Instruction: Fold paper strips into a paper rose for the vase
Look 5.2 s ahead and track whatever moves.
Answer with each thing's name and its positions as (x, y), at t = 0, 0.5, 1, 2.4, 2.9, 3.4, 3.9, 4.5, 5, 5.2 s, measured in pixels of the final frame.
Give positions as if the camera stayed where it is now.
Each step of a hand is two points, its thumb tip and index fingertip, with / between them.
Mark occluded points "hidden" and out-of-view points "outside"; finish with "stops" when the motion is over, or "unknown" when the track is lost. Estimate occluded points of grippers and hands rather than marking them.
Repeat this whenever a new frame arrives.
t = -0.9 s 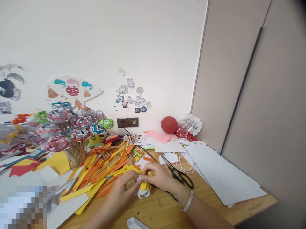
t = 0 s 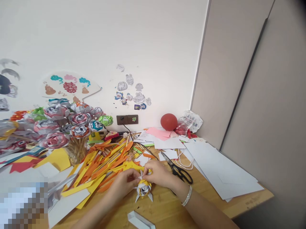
yellow and white paper rose: (144, 188) (144, 195) (140, 194) (135, 190) (133, 175) (131, 168) (147, 174) (141, 181) (141, 186) (141, 181)
left hand: (142, 180)/(140, 182) (143, 187)/(139, 185) (141, 178)/(138, 181) (139, 169)/(133, 175) (131, 161)/(129, 165) (126, 159)/(126, 164) (130, 163)/(126, 161) (139, 174)/(138, 178) stops
right hand: (144, 178)/(144, 179) (145, 184)/(142, 184) (140, 184)/(137, 183) (135, 186)/(132, 187) (144, 170)/(139, 172) (136, 174)/(137, 169) (146, 163)/(144, 162) (140, 173)/(136, 171) (139, 177)/(137, 174) (138, 175)/(137, 171)

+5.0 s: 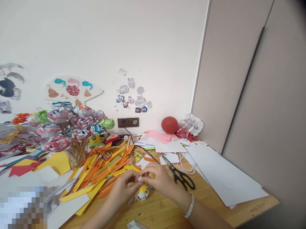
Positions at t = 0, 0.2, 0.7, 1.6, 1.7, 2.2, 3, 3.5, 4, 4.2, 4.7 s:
yellow and white paper rose: (142, 191) (142, 186) (142, 183) (142, 202) (142, 201) (141, 196) (141, 191) (140, 190) (139, 189) (138, 189) (140, 180)
left hand: (142, 180)/(139, 184) (140, 179)/(140, 183) (141, 179)/(140, 183) (145, 190)/(136, 189) (145, 189)/(135, 189) (142, 184)/(137, 189) (141, 181)/(138, 184) (140, 178)/(137, 182) (141, 178)/(136, 182) (141, 179)/(137, 181) (137, 174)/(135, 176)
right hand: (140, 182)/(138, 178) (139, 180)/(139, 176) (139, 178)/(142, 177) (139, 195)/(144, 185) (139, 194)/(144, 185) (141, 187)/(143, 184) (140, 181)/(137, 181) (140, 181)/(136, 179) (140, 188)/(135, 182) (139, 190)/(134, 185) (144, 172)/(144, 169)

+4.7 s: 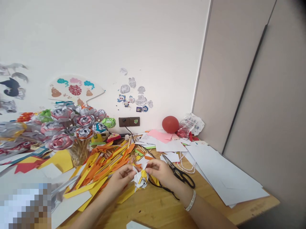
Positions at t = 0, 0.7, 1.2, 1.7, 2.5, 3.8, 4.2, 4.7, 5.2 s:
yellow and white paper rose: (141, 178) (143, 174) (143, 173) (143, 174) (144, 175) (143, 194) (143, 195) (143, 195) (142, 192)
left hand: (138, 172)/(136, 174) (141, 175)/(145, 167) (141, 176)/(144, 169) (141, 176)/(143, 169) (139, 176)/(142, 169) (143, 184)/(138, 186) (141, 183)/(141, 186) (142, 181)/(143, 184) (143, 177)/(138, 183)
right hand: (145, 170)/(145, 167) (146, 169)/(141, 167) (145, 169)/(142, 169) (144, 169)/(142, 170) (144, 170)/(142, 169) (141, 184)/(144, 183) (144, 184)/(144, 184) (145, 184)/(142, 187) (139, 182)/(137, 186)

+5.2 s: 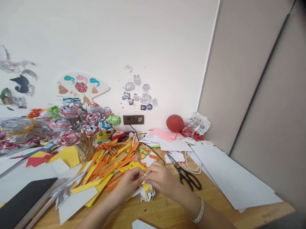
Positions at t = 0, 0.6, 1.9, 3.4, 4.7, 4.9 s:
yellow and white paper rose: (147, 191) (147, 190) (146, 167) (150, 174) (150, 171) (151, 171)
left hand: (148, 176)/(143, 181) (147, 176)/(144, 182) (140, 166)/(137, 168) (143, 173)/(150, 164) (143, 176)/(149, 164) (144, 176)/(150, 165)
right hand: (144, 180)/(142, 184) (145, 186)/(142, 183) unknown

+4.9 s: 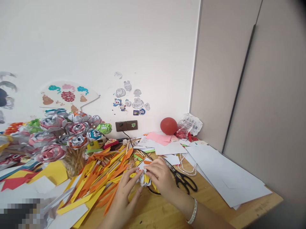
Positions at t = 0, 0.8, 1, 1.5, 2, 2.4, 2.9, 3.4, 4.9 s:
yellow and white paper rose: (145, 179) (143, 182) (143, 190) (144, 190) (143, 202) (143, 205) (143, 206) (143, 203) (141, 205)
left hand: (138, 185)/(144, 173) (139, 183)/(141, 177) (140, 182)/(138, 187) (141, 183)/(140, 189) (145, 188)/(139, 192) (143, 190)/(140, 195) (141, 194)/(140, 197) (140, 185)/(142, 187) (140, 191)/(137, 201)
right hand: (146, 171)/(142, 169) (143, 176)/(140, 174) (140, 183)/(139, 179) (141, 184)/(143, 183) (141, 191)/(144, 190) (143, 194)/(143, 190) (143, 195)/(143, 193) (142, 192)/(140, 191) (139, 193)/(138, 191)

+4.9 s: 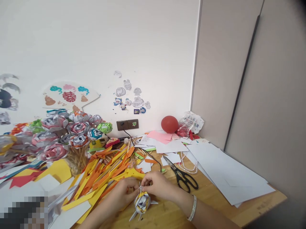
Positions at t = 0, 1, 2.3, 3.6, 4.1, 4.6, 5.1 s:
yellow and white paper rose: (142, 202) (140, 196) (139, 175) (143, 175) (144, 179) (146, 178) (147, 177)
left hand: (141, 189)/(139, 198) (142, 180)/(138, 185) (134, 171)/(135, 166) (139, 183)/(141, 168) (142, 184)/(145, 171) (142, 186)/(145, 171) (143, 191)/(145, 171)
right hand: (141, 191)/(139, 189) (142, 188)/(137, 192) (146, 172)/(144, 171) (147, 171)/(144, 170) (146, 173)/(143, 173) (147, 170)/(145, 172) (148, 169)/(146, 172)

